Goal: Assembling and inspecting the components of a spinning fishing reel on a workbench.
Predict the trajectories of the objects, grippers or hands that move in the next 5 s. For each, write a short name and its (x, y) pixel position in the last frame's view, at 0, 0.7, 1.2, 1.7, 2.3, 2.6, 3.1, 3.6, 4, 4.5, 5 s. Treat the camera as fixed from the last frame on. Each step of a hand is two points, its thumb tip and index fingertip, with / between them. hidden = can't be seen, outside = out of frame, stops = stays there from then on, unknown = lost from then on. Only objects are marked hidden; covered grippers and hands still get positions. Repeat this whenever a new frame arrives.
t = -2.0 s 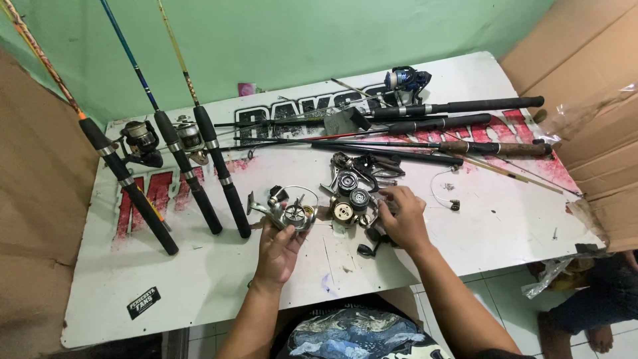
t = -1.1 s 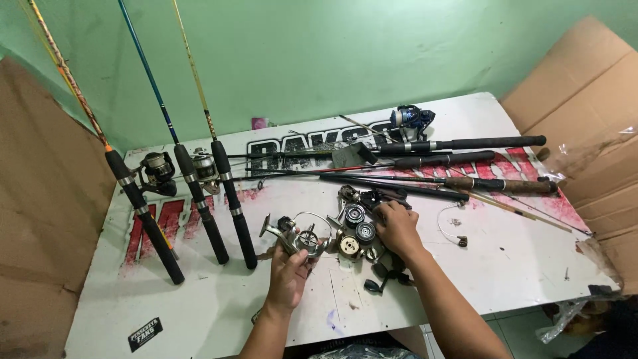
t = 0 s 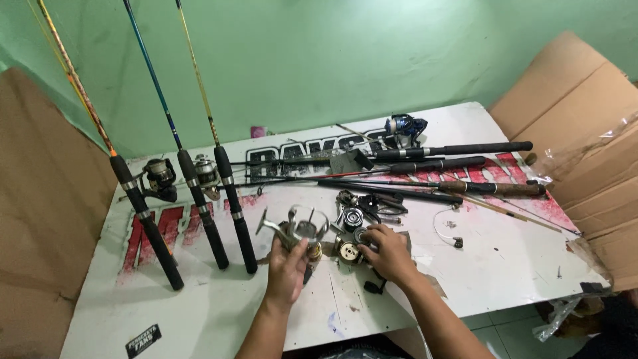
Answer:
silver spinning reel body: (298, 232) (300, 236) (297, 235) (294, 240) (296, 229) (287, 230) (279, 237) (305, 233) (320, 229) (300, 221) (314, 231)
left hand: (303, 242)/(298, 229) (304, 246)/(297, 229) (301, 246)/(294, 230) (297, 253)/(290, 230) (300, 238)/(290, 219) (289, 240)/(281, 219) (281, 246)/(272, 229) (303, 248)/(300, 219) (322, 246)/(310, 225) (306, 235)/(295, 221) (315, 244)/(306, 231)
right hand: (361, 248)/(364, 238) (363, 270)/(357, 251) (362, 269)/(357, 256) (378, 244)/(376, 231) (370, 217)/(376, 208) (379, 217)/(382, 210) (346, 262)/(352, 243) (340, 248)/(340, 227) (342, 235)/(343, 215) (335, 269)/(337, 262) (339, 247)/(344, 216)

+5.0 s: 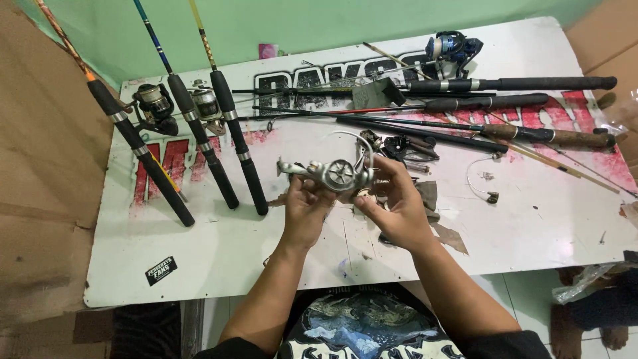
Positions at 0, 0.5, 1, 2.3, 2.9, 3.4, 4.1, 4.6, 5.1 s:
silver spinning reel body: (332, 177) (320, 166) (302, 173) (337, 188) (342, 189) (342, 187) (312, 182) (301, 187) (302, 184)
silver spool: (384, 179) (384, 179) (384, 179) (394, 164) (380, 170) (376, 172) (408, 148) (384, 180) (384, 176)
left hand: (333, 191)/(324, 174) (323, 183)/(312, 173) (291, 186)/(298, 170) (350, 201)/(333, 175) (360, 197)/(341, 171) (356, 198)/(340, 171) (323, 193)/(311, 171) (300, 195)/(295, 175) (301, 193)/(295, 175)
right hand: (360, 198)/(369, 164) (352, 222)/(353, 216) (408, 178)/(410, 171) (417, 154)/(396, 146) (400, 163)/(387, 149) (383, 179)/(384, 153) (408, 157)/(418, 136) (386, 193)/(384, 178) (337, 207)/(336, 188)

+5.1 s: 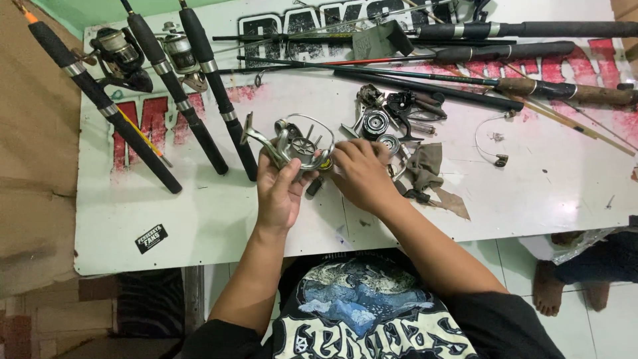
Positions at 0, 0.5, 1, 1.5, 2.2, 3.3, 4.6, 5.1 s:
silver spinning reel body: (294, 152) (285, 156) (312, 157) (283, 141) (290, 145) (306, 152) (320, 156) (332, 155)
gold spool: (325, 163) (351, 147) (399, 138) (356, 157) (340, 154) (340, 154) (340, 154) hidden
black spool with silver rim: (375, 123) (375, 123) (375, 123) (375, 123) (375, 123) (375, 123) (417, 118) (393, 121)
left hand: (293, 163)/(286, 141) (287, 165)/(274, 142) (319, 169)/(303, 142) (284, 151)/(268, 128) (299, 159)/(285, 134) (314, 166)/(297, 137) (329, 171)/(309, 138) (348, 171)/(329, 137)
right hand: (334, 175)/(333, 155) (347, 166)/(350, 134) (397, 154)/(408, 119) (351, 171)/(354, 140) (407, 144)/(413, 127) (383, 143)/(390, 128) (440, 108)/(409, 95) (412, 125)/(405, 93)

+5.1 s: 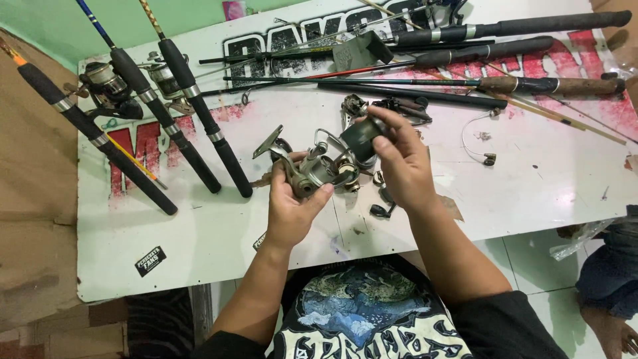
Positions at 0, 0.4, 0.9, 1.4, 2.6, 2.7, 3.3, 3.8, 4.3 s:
silver spinning reel body: (311, 174) (314, 174) (313, 175) (313, 178) (315, 175) (315, 171) (325, 167) (329, 169) (334, 167)
black spool with silver rim: (363, 138) (347, 154) (344, 163) (347, 173) (342, 170) (335, 170) (339, 154) (339, 157) (345, 155)
left hand: (327, 188)/(307, 156) (329, 188)/(309, 155) (327, 191)/(310, 155) (329, 198)/(313, 157) (328, 194)/(316, 154) (316, 190)/(312, 152) (333, 190)/(318, 156) (336, 186)/(321, 170) (334, 183)/(318, 167)
right hand: (380, 140)/(372, 110) (355, 162)/(353, 128) (352, 180)/(344, 139) (349, 195)/(348, 150) (338, 202)/(341, 149) (342, 197)/(351, 142) (362, 170)/(369, 147) (362, 172)/(358, 154) (362, 180)/(366, 152)

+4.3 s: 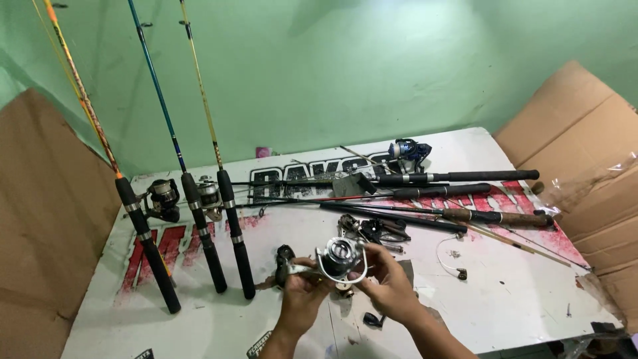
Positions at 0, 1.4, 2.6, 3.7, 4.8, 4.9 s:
silver spinning reel body: (331, 264) (308, 272) (295, 272) (291, 270) (321, 274) (321, 275)
black spool with silver rim: (340, 254) (319, 263) (305, 265) (301, 261) (343, 266) (343, 267)
left hand: (330, 279)/(317, 264) (311, 279)/(313, 258) (306, 280)/(297, 265) (301, 281)/(287, 262) (334, 284)/(322, 260) (333, 283)/(322, 259)
right hand: (355, 275)/(357, 251) (359, 260)/(363, 243) (375, 259)/(376, 251) (370, 287)/(371, 276) (346, 271)/(345, 251) (346, 272)/(345, 252)

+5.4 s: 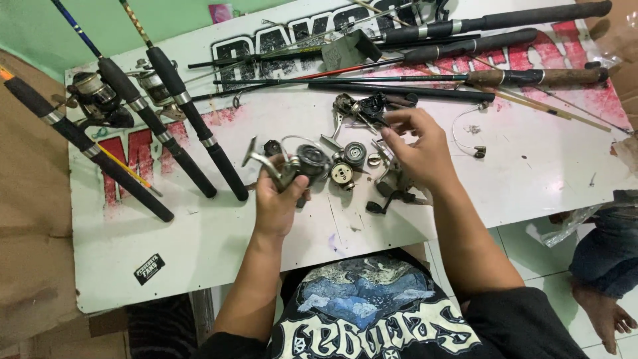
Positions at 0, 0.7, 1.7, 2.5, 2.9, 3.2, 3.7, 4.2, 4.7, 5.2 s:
silver spinning reel body: (291, 170) (291, 174) (305, 178) (304, 176) (303, 180) (306, 190) (308, 193) stops
black spool with silver rim: (311, 162) (309, 163) (333, 164) (330, 167) (329, 169) (334, 176) (336, 183) stops
small drag knob: (374, 160) (375, 151) (344, 157) (342, 164) (335, 168) (337, 179) (338, 191) (341, 191) (341, 189) (336, 196)
left hand: (303, 178)/(289, 157) (303, 184)/(286, 162) (325, 191)/(302, 163) (318, 187)/(302, 161) (320, 192)/(302, 165) (327, 205)/(309, 173) stops
right hand: (379, 138)/(381, 121) (374, 158)/(375, 147) (349, 161)/(344, 143) (350, 171)/(348, 154) (348, 176)/(344, 162) (351, 187)/(346, 173) (351, 191)/(341, 174) (351, 188)/(349, 179) (349, 188)/(352, 177) (347, 195)/(344, 176)

